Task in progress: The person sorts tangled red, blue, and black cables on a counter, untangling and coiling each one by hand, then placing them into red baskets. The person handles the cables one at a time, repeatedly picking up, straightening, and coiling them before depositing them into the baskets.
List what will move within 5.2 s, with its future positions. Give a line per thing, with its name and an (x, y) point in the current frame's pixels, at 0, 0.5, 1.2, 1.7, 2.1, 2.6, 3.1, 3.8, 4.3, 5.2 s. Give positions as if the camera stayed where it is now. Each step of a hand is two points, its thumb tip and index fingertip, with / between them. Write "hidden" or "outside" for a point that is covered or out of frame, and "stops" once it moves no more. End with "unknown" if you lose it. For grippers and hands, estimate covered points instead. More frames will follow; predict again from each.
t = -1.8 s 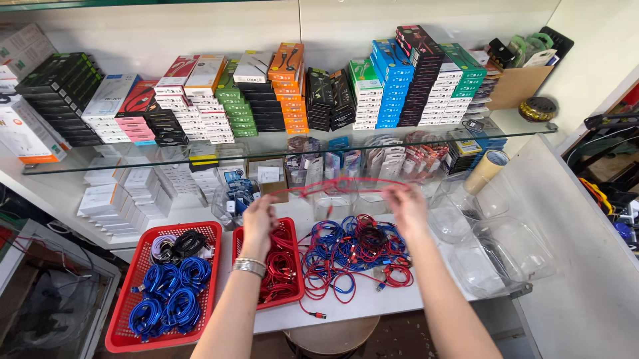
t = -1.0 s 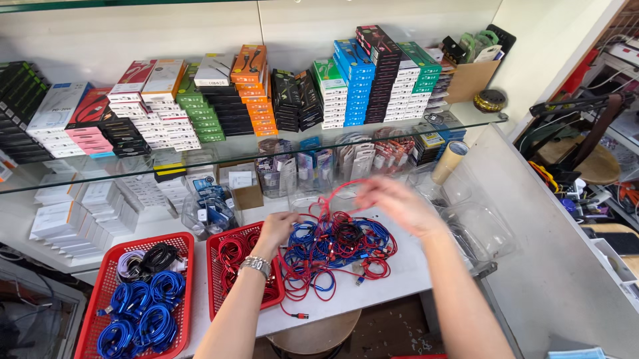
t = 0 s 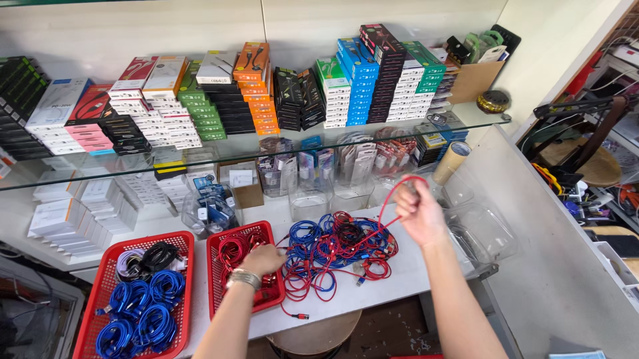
red braided cable: (354, 242) (372, 224) (304, 208) (315, 206) (330, 211) (342, 213) (347, 213) (326, 192) (290, 249) (303, 227)
left hand: (286, 257)/(279, 261) (322, 248)/(329, 256) (301, 214)/(311, 217) (301, 222)/(305, 214) (327, 212)/(328, 209) (308, 215)/(304, 212) (323, 221)/(316, 226) (307, 215)/(311, 233) (303, 200)/(313, 205) (312, 201)/(321, 207)
right hand: (417, 180)/(407, 182) (453, 182)/(445, 183) (324, 226)/(319, 226) (347, 193)/(346, 201) (337, 216)/(339, 217) (386, 227)/(381, 222) (366, 213)/(363, 211) (358, 183)/(354, 186) (296, 277)/(292, 292) (320, 264)/(315, 276)

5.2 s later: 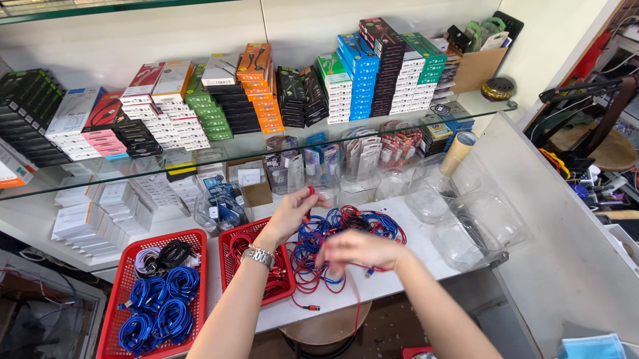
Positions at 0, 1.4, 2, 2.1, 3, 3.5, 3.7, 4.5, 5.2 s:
red braided cable: (310, 219) (307, 217) (306, 197) (303, 208) (312, 220) (318, 228) (323, 227) (310, 220) (244, 246)
left hand: (318, 194)/(326, 199) (313, 195)/(314, 201) (291, 177)/(302, 188) (300, 183)/(309, 191) (295, 203)/(299, 214) (313, 224)/(312, 229) (316, 223)/(315, 230) (305, 216)/(302, 212) (239, 241)/(236, 243)
right hand: (328, 254)/(323, 266) (319, 242)/(313, 253) (323, 236)/(316, 249) (311, 246)/(303, 259) (327, 227)/(316, 229) (348, 224)/(345, 219) (354, 220)/(354, 215) (329, 229)/(326, 215) (249, 263)/(251, 253)

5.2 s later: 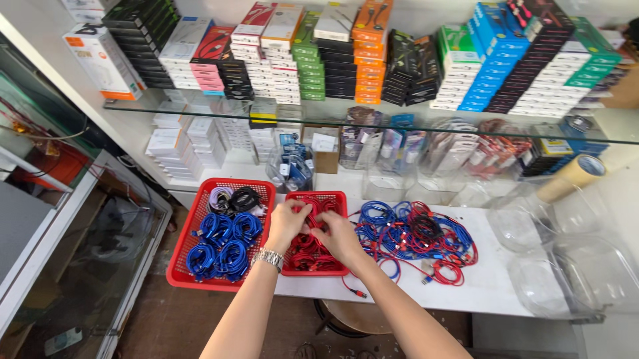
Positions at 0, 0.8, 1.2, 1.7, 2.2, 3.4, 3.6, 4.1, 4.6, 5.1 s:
red braided cable: (313, 213) (303, 230) hidden hidden hidden hidden hidden hidden hidden hidden
black cable: (425, 228) (425, 228) (425, 228) (430, 228) (427, 190) (447, 191) (474, 198) (461, 247) (424, 215) (412, 193)
left hand: (310, 207)/(305, 207) (296, 233)/(295, 227) (346, 220)/(344, 219) (400, 224)/(399, 222) (423, 192)/(419, 186) (390, 206)/(394, 214) (378, 212)/(384, 221) (419, 256)/(409, 232) (397, 198)/(400, 217) (399, 187)/(401, 205)
right hand: (315, 232)/(319, 222) (304, 241)/(312, 231) (367, 225)/(370, 224) (431, 238)/(434, 231) (443, 190)/(442, 191) (520, 193)/(524, 205) (621, 191)/(603, 193) (487, 195)/(468, 202) (442, 213)/(433, 216) (431, 205)/(419, 207)

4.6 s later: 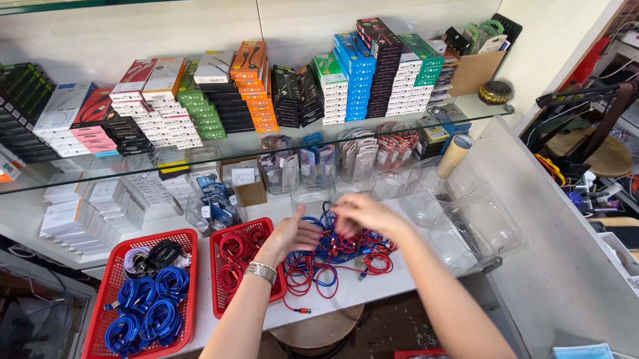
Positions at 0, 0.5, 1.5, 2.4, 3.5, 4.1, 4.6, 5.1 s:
black cable: (327, 214) (314, 199) (319, 198) (323, 203) (331, 209) (292, 206) (310, 221) (283, 207)
left hand: (305, 207)/(314, 224) (296, 196)/(302, 211) (307, 184)/(317, 190) (301, 169)/(307, 171) (298, 208)/(299, 216) (270, 197)/(278, 203) (303, 211)/(309, 228) (286, 188)/(295, 190)
right hand: (339, 208)/(335, 214) (334, 205)/(327, 209) (333, 208)/(325, 208) (339, 217)/(329, 224) (394, 206)/(382, 206) (351, 265)/(347, 247) (332, 190)/(328, 197) (299, 254)/(292, 256)

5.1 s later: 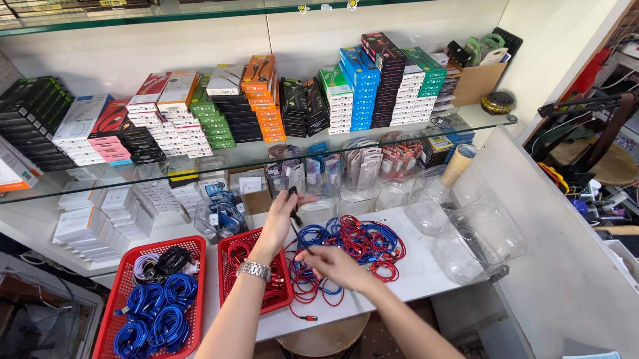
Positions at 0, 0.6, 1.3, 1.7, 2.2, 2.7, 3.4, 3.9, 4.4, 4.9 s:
black cable: (294, 211) (298, 209) (320, 224) (314, 224) (320, 222) (311, 215) (312, 221) (261, 240) (185, 248) (185, 252)
left hand: (296, 193)/(305, 195) (291, 195)/(301, 205) (315, 222)/(321, 223) (307, 222)/(303, 222) (315, 221)/(320, 218) (304, 214)/(301, 209) (307, 226)/(306, 221) (254, 240)/(255, 237) (168, 254)/(168, 247) (168, 259)/(163, 253)
right hand: (308, 258)/(301, 261) (319, 242)/(316, 245) (326, 221)/(322, 217) (329, 220)/(332, 216) (334, 230)/(325, 216) (333, 220)/(331, 223) (312, 227)/(316, 218) (266, 239)/(260, 228) (198, 239)/(194, 237) (194, 245)/(198, 241)

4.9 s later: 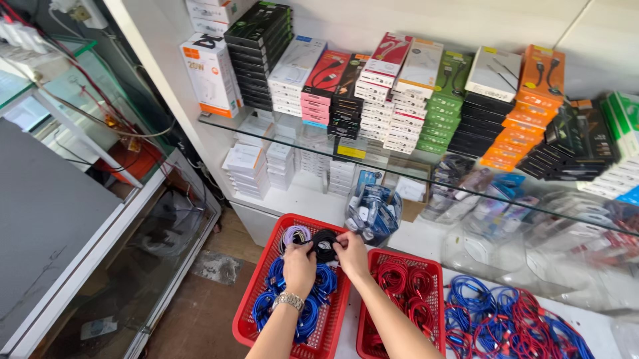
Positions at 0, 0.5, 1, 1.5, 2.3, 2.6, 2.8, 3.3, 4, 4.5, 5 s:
red braided cable: (459, 334) (459, 334) (459, 334) (459, 334) (571, 325) (626, 342) outside (620, 348) (584, 323) outside (573, 351)
left hand: (314, 251)/(311, 241) (380, 257)/(379, 253) (480, 299)/(481, 296) (489, 321)/(487, 313) (529, 353)/(530, 330) (466, 306)/(473, 299) (524, 330)/(530, 306) outside (476, 269)/(473, 268) (602, 344)/(592, 357) (586, 280)/(586, 292)
right hand: (335, 242)/(339, 239) (383, 249)/(384, 245) (488, 309)/(486, 303) (473, 350)/(478, 346) outside outside outside outside outside outside outside

